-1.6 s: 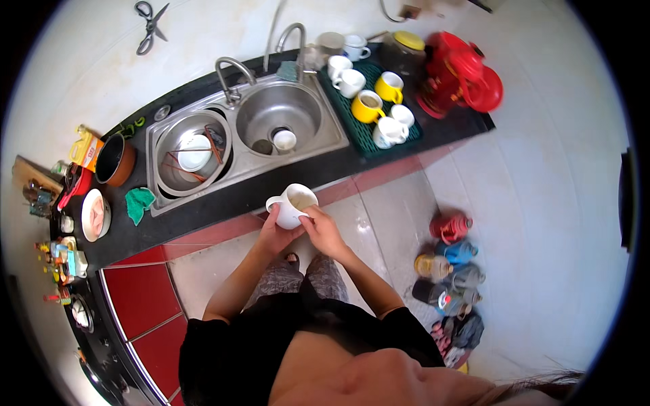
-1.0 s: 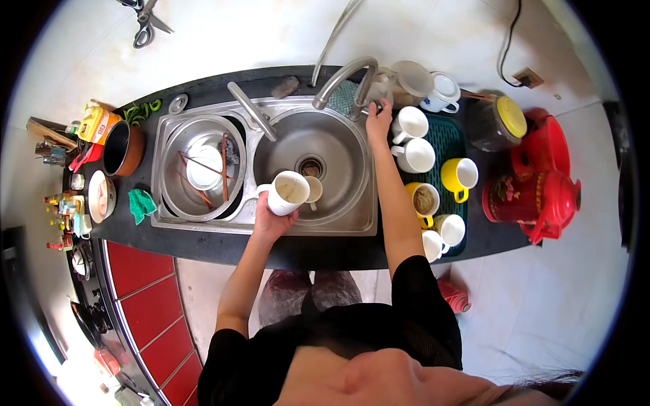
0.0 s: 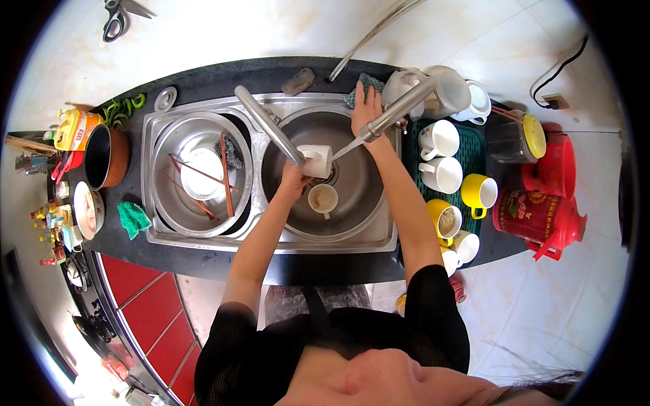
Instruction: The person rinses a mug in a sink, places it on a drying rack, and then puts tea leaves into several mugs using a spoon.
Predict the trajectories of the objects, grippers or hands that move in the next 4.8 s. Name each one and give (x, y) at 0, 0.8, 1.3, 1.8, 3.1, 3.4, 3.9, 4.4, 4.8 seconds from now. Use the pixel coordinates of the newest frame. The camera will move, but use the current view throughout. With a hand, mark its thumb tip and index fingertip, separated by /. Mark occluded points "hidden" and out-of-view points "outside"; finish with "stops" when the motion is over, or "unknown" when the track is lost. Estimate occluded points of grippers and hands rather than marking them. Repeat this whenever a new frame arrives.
green mesh scouring cloth: (364, 89) (362, 112) (314, 161) hidden hidden (317, 157) (329, 165) (325, 165) (323, 165)
left hand: (310, 158)/(305, 152) (301, 156)/(311, 158) (302, 144)/(313, 148) (300, 148)/(311, 152) (301, 140)/(314, 144) (299, 145)/(307, 154) (327, 146)/(324, 146) (302, 146)/(320, 152) (306, 143)/(319, 148)
right hand: (359, 106)/(363, 86) (359, 133)/(360, 116) (306, 175)/(315, 155) (302, 186)/(302, 162) (307, 172)/(310, 156) (316, 176)/(313, 165) (317, 174)/(314, 164) (307, 180)/(305, 167) (300, 160)/(306, 145)

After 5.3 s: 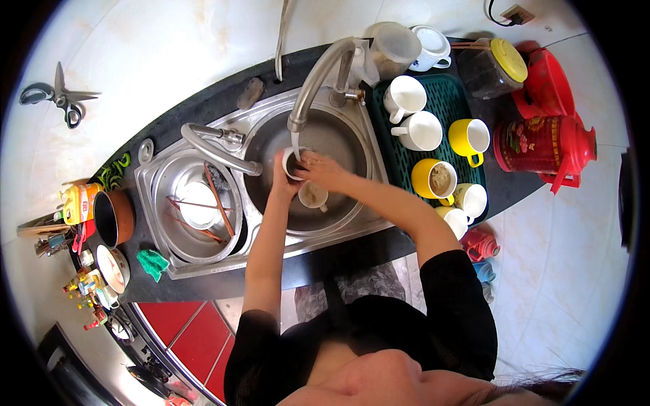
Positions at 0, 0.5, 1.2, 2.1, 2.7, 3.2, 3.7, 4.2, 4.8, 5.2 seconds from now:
white ceramic mug: (296, 162) (295, 161) (295, 169) (284, 166) (300, 202) (454, 84) (437, 91) (446, 93) stops
white mug with floral print: (313, 195) (313, 195) (313, 195) (313, 195) (312, 192) (312, 190) (307, 177) (300, 168) (287, 176) (296, 169)
green mesh scouring cloth: (298, 162) (297, 160) (297, 173) (299, 167) (336, 158) (336, 158) (336, 158) (336, 158) (336, 158) (333, 165)
left hand: (281, 149)/(299, 150) (280, 147)/(298, 149) (281, 156)/(297, 158) (279, 156)/(286, 155) (320, 212)/(294, 196) (305, 197)/(288, 182) (297, 185)/(300, 184) (288, 168)/(288, 172) (279, 173)/(277, 171) (277, 166)/(288, 167)
right hand: (309, 177)/(298, 171) (305, 177)/(292, 167) (302, 188)/(295, 178) (307, 183)/(296, 179) (311, 181)/(296, 193) (455, 92)/(461, 82) (438, 96)/(436, 78) (312, 184)/(307, 179) (297, 183)/(297, 178) (340, 169)/(338, 160)

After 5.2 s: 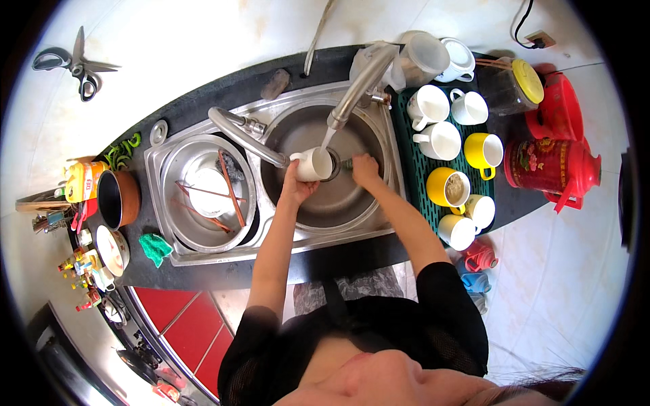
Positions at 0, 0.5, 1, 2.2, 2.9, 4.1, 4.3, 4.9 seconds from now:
green mesh scouring cloth: (350, 164) (316, 168) (316, 162) (333, 170) (313, 162) (320, 170) (325, 160) (316, 163)
left hand: (296, 159)/(306, 161) (296, 149)/(308, 151) (298, 145)/(311, 149) (291, 159)/(294, 146) (289, 149)/(303, 151) (305, 161)/(314, 165) (316, 168)/(304, 161) (299, 158)/(304, 158)
right hand: (357, 169)/(356, 160) (303, 182)/(305, 168) (316, 177)/(307, 167) (320, 160)/(314, 158) (312, 168)/(304, 156) (319, 171)/(323, 168) (324, 149)/(318, 162) (317, 158)/(316, 165)

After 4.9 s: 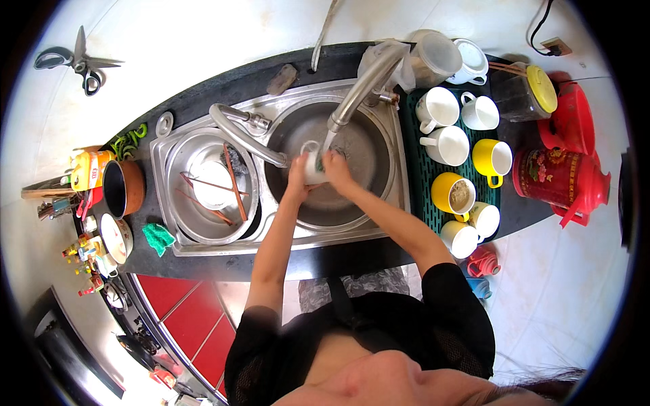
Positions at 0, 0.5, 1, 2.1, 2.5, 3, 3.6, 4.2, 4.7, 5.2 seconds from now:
white mug with floral print: (315, 166) (318, 158) (314, 154) (325, 181) (317, 181) (318, 147) (331, 164) (315, 197) (330, 229) (403, 222)
white ceramic mug: (437, 108) (437, 108) (437, 108) (437, 108) (437, 108) (437, 108) (437, 108) (437, 108) (430, 99) (310, 153)
white ceramic mug: (448, 145) (448, 145) (448, 145) (448, 145) (448, 145) (448, 145) (448, 145) (448, 145) (444, 145) (335, 198)
green mesh scouring cloth: (322, 160) (336, 159) (320, 161) (334, 158) (332, 162) (336, 176) (338, 187) stops
left hand: (304, 154)/(310, 154) (292, 154)/(319, 158) (300, 155)/(311, 149) (309, 163)/(323, 160) (301, 164)/(315, 164) (302, 140)/(313, 135) (326, 179)/(330, 168) (424, 153)/(420, 124) (426, 127)/(420, 113) (316, 179)/(309, 170)
right hand: (323, 156)/(322, 162) (340, 139)/(327, 144) (318, 166)/(324, 160) (330, 154)/(322, 150) (326, 161)/(330, 152) (337, 172)/(345, 164) (347, 185)/(343, 161) (325, 192)/(325, 202) (324, 226)/(321, 223) (412, 225)/(407, 220)

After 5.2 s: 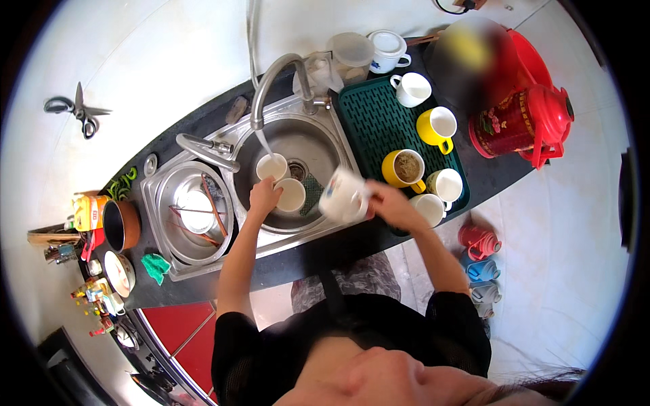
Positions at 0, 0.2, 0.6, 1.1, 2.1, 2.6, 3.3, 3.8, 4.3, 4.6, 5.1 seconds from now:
white mug with floral print: (345, 197) (372, 106) (384, 97) stops
white ceramic mug: (271, 167) (266, 157) (266, 154) (278, 158) (262, 180) (280, 173) (282, 173) (276, 171) stops
white ceramic mug: (289, 195) (282, 179) (281, 174) (279, 156) stops
green mesh scouring cloth: (312, 193) (312, 193) (312, 193) (312, 193) (320, 193) (284, 178) hidden hidden (283, 174) (279, 177) (275, 174)
left hand: (281, 189)/(274, 184) (276, 175)/(270, 169) (284, 166)/(267, 164) (279, 179)/(275, 173) (260, 179)/(250, 172) (270, 169)/(281, 169) (267, 165)/(281, 164) (260, 165)/(275, 164) (263, 165)/(278, 164) (260, 164)/(277, 164) (266, 173)/(280, 174)
right hand: (364, 203)/(360, 200) (378, 121)/(379, 114) (386, 110)/(387, 107) (294, 179)/(285, 165) (308, 204)/(307, 195) (287, 184)/(282, 162) (284, 197)/(285, 191) (270, 189)/(271, 177) (278, 185)/(271, 174) (284, 188)/(276, 177) (284, 189)/(278, 180)

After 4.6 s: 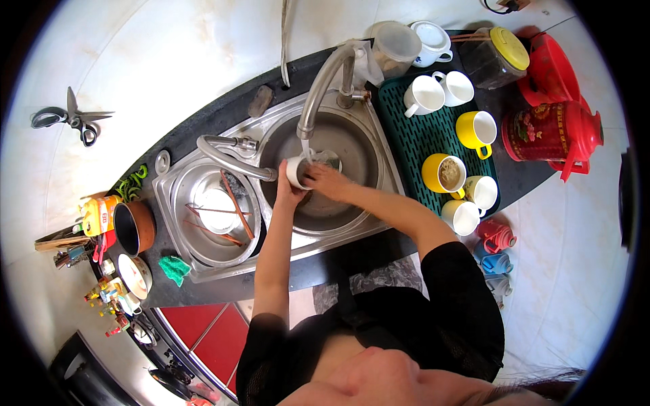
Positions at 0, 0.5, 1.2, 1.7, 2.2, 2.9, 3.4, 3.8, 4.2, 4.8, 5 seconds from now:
green mesh scouring cloth: (307, 176) (303, 174) (298, 170) (314, 172) (320, 172) (293, 182) (299, 177) (296, 167) (307, 171) (308, 174) (317, 187)
left hand: (283, 160)/(301, 159) (291, 170)/(305, 170) (296, 173)/(308, 166) (299, 173)/(297, 172) (302, 171)/(295, 167) (281, 167)/(301, 163) (287, 161)/(302, 158) (274, 164)/(293, 155) (285, 154)/(302, 154) (287, 156)/(304, 157) (297, 165)/(286, 160)
right hand: (311, 185)/(302, 174) (313, 188)/(305, 178) (302, 179)/(304, 159) (311, 156)/(313, 163) (320, 153)/(311, 164) (293, 190)/(299, 170) (301, 187)/(298, 176) (288, 176)/(289, 161) (310, 177)/(303, 166) (312, 182)/(305, 172) (331, 198)/(320, 190)

